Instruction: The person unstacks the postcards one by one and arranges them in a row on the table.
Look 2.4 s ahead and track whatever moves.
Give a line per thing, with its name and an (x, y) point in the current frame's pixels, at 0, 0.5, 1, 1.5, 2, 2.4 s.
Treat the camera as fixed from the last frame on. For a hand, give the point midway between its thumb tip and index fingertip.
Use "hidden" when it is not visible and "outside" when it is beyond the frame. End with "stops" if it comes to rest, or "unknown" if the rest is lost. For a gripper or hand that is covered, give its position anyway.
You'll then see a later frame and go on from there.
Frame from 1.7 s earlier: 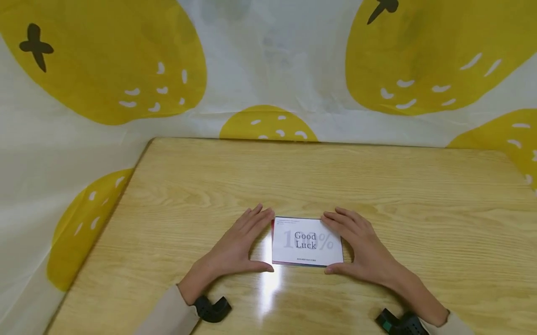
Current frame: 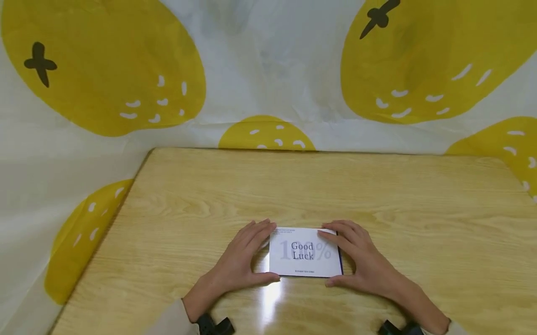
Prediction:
white Good Luck postcard: (305, 252) (305, 249) (302, 247) (293, 236) (275, 217) (259, 205)
left hand: (283, 253) (283, 252) (277, 249) (267, 239) (252, 220) (236, 208)
right hand: (328, 260) (331, 258) (331, 253) (328, 243) (308, 224) (291, 210)

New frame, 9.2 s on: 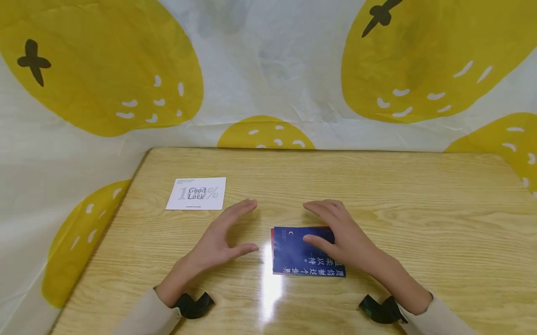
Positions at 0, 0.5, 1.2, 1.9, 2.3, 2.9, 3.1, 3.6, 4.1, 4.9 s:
blue postcard: (309, 251) (309, 251) (308, 253) (308, 252) (310, 250) (308, 248) (307, 245) (304, 240) (294, 220) (274, 197)
left hand: (261, 228) (279, 252) (286, 252) (286, 252) (289, 251) (284, 238) (281, 236) (277, 229) (264, 213) (250, 188)
right hand: (310, 224) (336, 241) (337, 251) (339, 253) (340, 253) (339, 246) (340, 242) (345, 232) (334, 211) (310, 186)

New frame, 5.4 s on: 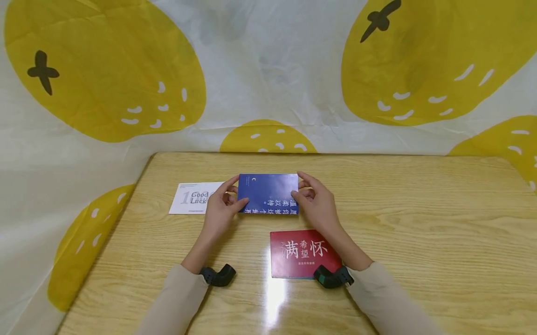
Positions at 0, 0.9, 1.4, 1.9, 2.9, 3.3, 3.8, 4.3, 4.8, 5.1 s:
blue postcard: (268, 194) (260, 195) stops
left hand: (248, 188) (244, 189) (242, 191) (243, 192) (245, 193) (246, 194) (246, 195) (247, 195) (272, 225) (282, 243)
right hand: (300, 182) (289, 186) (287, 188) (287, 188) (285, 188) (285, 187) (286, 188) (286, 189) (308, 209) (321, 224)

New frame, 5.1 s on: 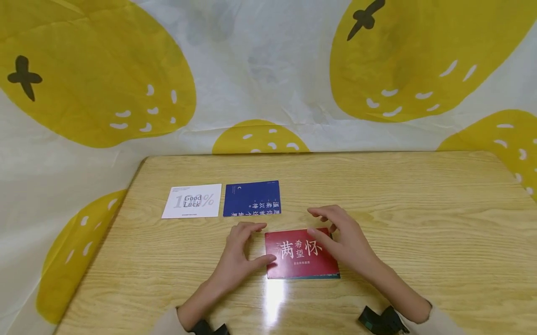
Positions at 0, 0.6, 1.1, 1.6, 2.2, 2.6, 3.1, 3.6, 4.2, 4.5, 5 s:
left hand: (276, 242) (282, 254) (282, 253) (281, 252) (281, 252) (281, 251) (283, 254) (282, 255) (283, 251) (280, 246) (280, 244)
right hand: (314, 222) (330, 245) (326, 248) (326, 248) (326, 249) (326, 248) (327, 247) (327, 246) (329, 241) (330, 239) (332, 237)

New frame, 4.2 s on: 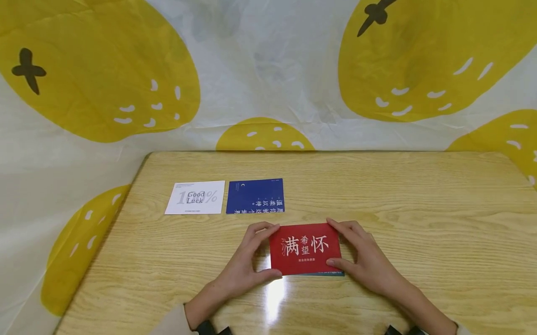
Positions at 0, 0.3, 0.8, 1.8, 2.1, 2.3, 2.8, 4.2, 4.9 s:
red postcard: (305, 248) (306, 246) (306, 245) (312, 222) (312, 212) (313, 205) (319, 194) stops
left hand: (286, 251) (283, 246) (283, 244) (290, 223) (291, 213) (293, 206) (300, 196) (305, 199) (305, 200)
right hand: (333, 242) (334, 240) (336, 238) (345, 215) (345, 206) (346, 199) (352, 186) (346, 186) (344, 189)

